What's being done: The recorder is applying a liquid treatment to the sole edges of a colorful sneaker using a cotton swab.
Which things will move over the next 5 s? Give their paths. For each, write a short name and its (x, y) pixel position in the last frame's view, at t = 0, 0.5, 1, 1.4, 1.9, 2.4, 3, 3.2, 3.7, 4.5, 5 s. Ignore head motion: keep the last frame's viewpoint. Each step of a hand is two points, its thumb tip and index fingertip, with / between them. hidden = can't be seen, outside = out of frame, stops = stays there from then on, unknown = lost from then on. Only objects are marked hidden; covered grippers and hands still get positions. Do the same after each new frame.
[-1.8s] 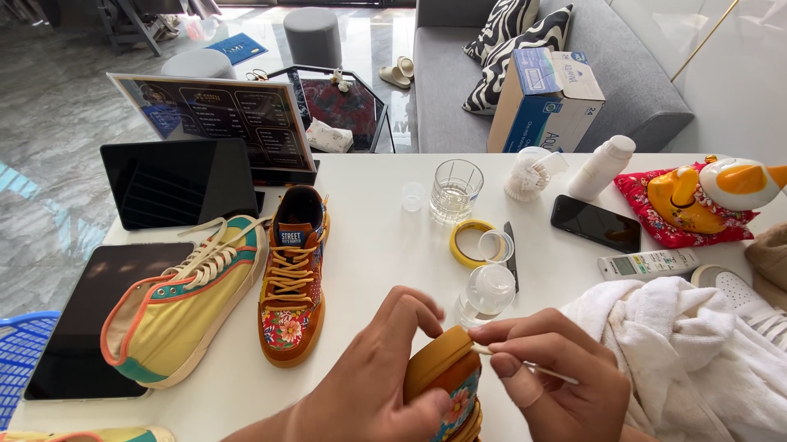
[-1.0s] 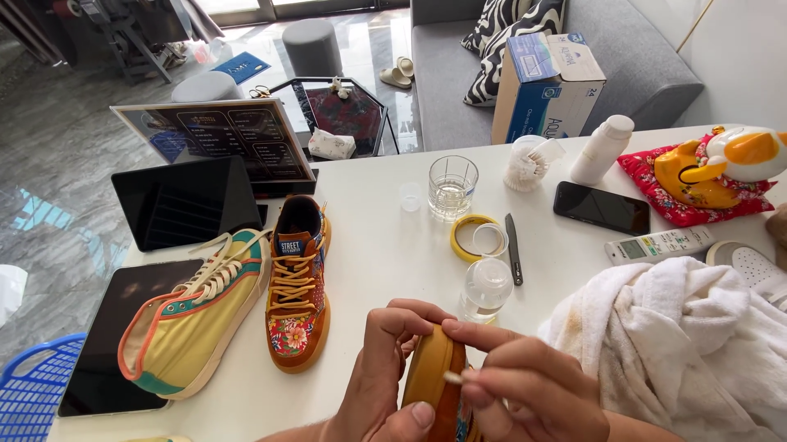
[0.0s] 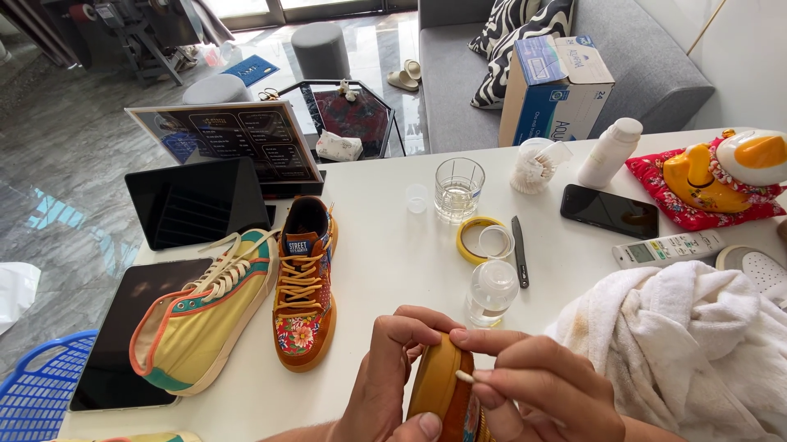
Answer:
cotton swab: (487, 387) (488, 380) (482, 403) (489, 386) (488, 385) (496, 381) (513, 386) (502, 401) (506, 364) (494, 391) (508, 360)
left hand: (434, 407)/(430, 338) (437, 411)/(433, 340) (437, 409)/(435, 342) (434, 405)/(438, 338) (434, 403)/(440, 335) (435, 412)/(439, 341) (435, 412)/(438, 343) (432, 425)/(435, 351) (447, 429)/(415, 311) (466, 434)/(444, 324) (436, 435)/(437, 319)
right hand: (475, 376)/(481, 377) (477, 375)/(481, 371) (472, 394)/(478, 388) (476, 379)/(481, 373) (474, 376)/(479, 369) (483, 372)/(484, 366) (483, 367)/(481, 364) (478, 381)/(486, 382) (490, 372)/(500, 352) (483, 382)/(485, 378) (488, 353)/(488, 346)

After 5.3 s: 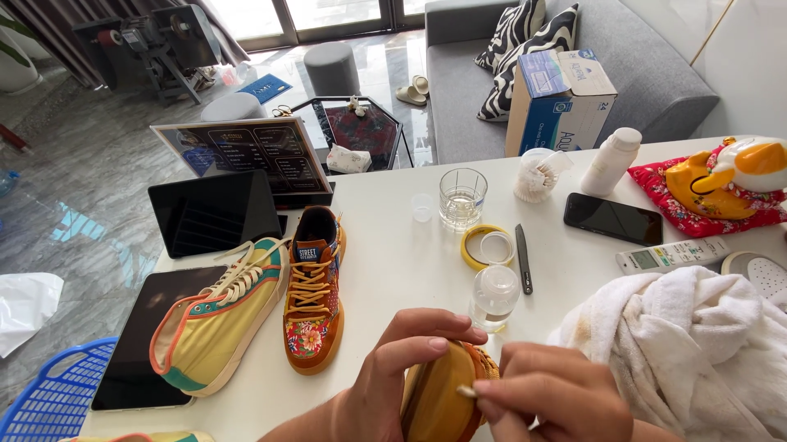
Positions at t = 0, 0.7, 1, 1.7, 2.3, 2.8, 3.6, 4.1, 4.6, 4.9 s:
orange floral sneaker: (446, 394) (447, 400) (443, 382) (444, 370) (445, 371) (448, 375) (451, 375) (453, 380) (448, 387) (449, 392)
cotton swab: (494, 403) (497, 399) (502, 363) (492, 403) (506, 358) (511, 380) (517, 384) (510, 403) (497, 408) (495, 416)
left hand: outside/(440, 341) outside/(445, 363) (431, 431)/(440, 337) (434, 413)/(434, 328) (435, 404)/(448, 323) (472, 415)/(451, 327) (470, 410)/(468, 372) (473, 418)/(451, 345) (469, 416)/(442, 349) (476, 422)/(443, 350)
right hand: (492, 374)/(484, 368) (490, 383)/(481, 378) (484, 357)/(480, 344) (475, 381)/(473, 373) (483, 360)/(484, 349) (491, 368)/(494, 360) (489, 376)/(490, 363) (487, 381)/(487, 370) (481, 392)/(481, 378) (471, 412)/(476, 391)

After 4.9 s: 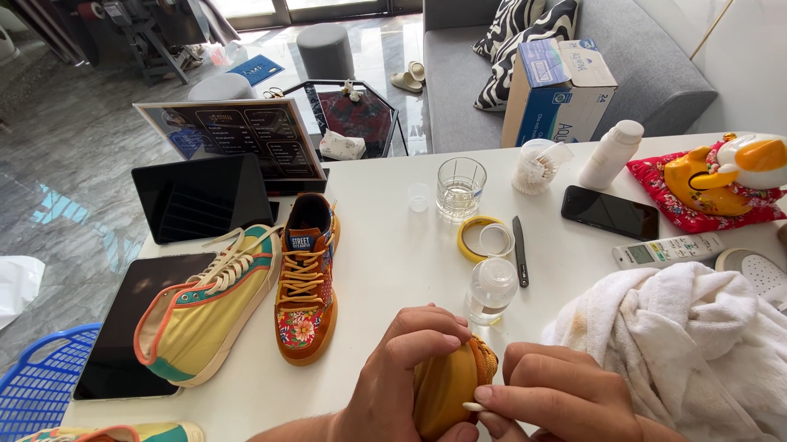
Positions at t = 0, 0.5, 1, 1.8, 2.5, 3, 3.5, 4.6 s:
orange floral sneaker: (451, 388) (449, 371) (437, 347) (418, 331) (409, 342) (407, 344) (408, 345) (412, 348)
cotton swab: (499, 414) (504, 395) (512, 358) (480, 307) (481, 342) (482, 357) (477, 366) (487, 353)
left hand: (478, 419)/(447, 346) (477, 395)/(440, 341) (454, 367)/(431, 317) (436, 350)/(408, 292) (445, 354)/(405, 302) (445, 354)/(407, 309) stops
right hand: (474, 409)/(480, 388) (483, 385)/(482, 370) (490, 361)/(486, 348) (462, 318)/(453, 307) (447, 344)/(446, 332) (444, 352)/(443, 342) (438, 353)/(436, 345) (451, 343)/(452, 330)

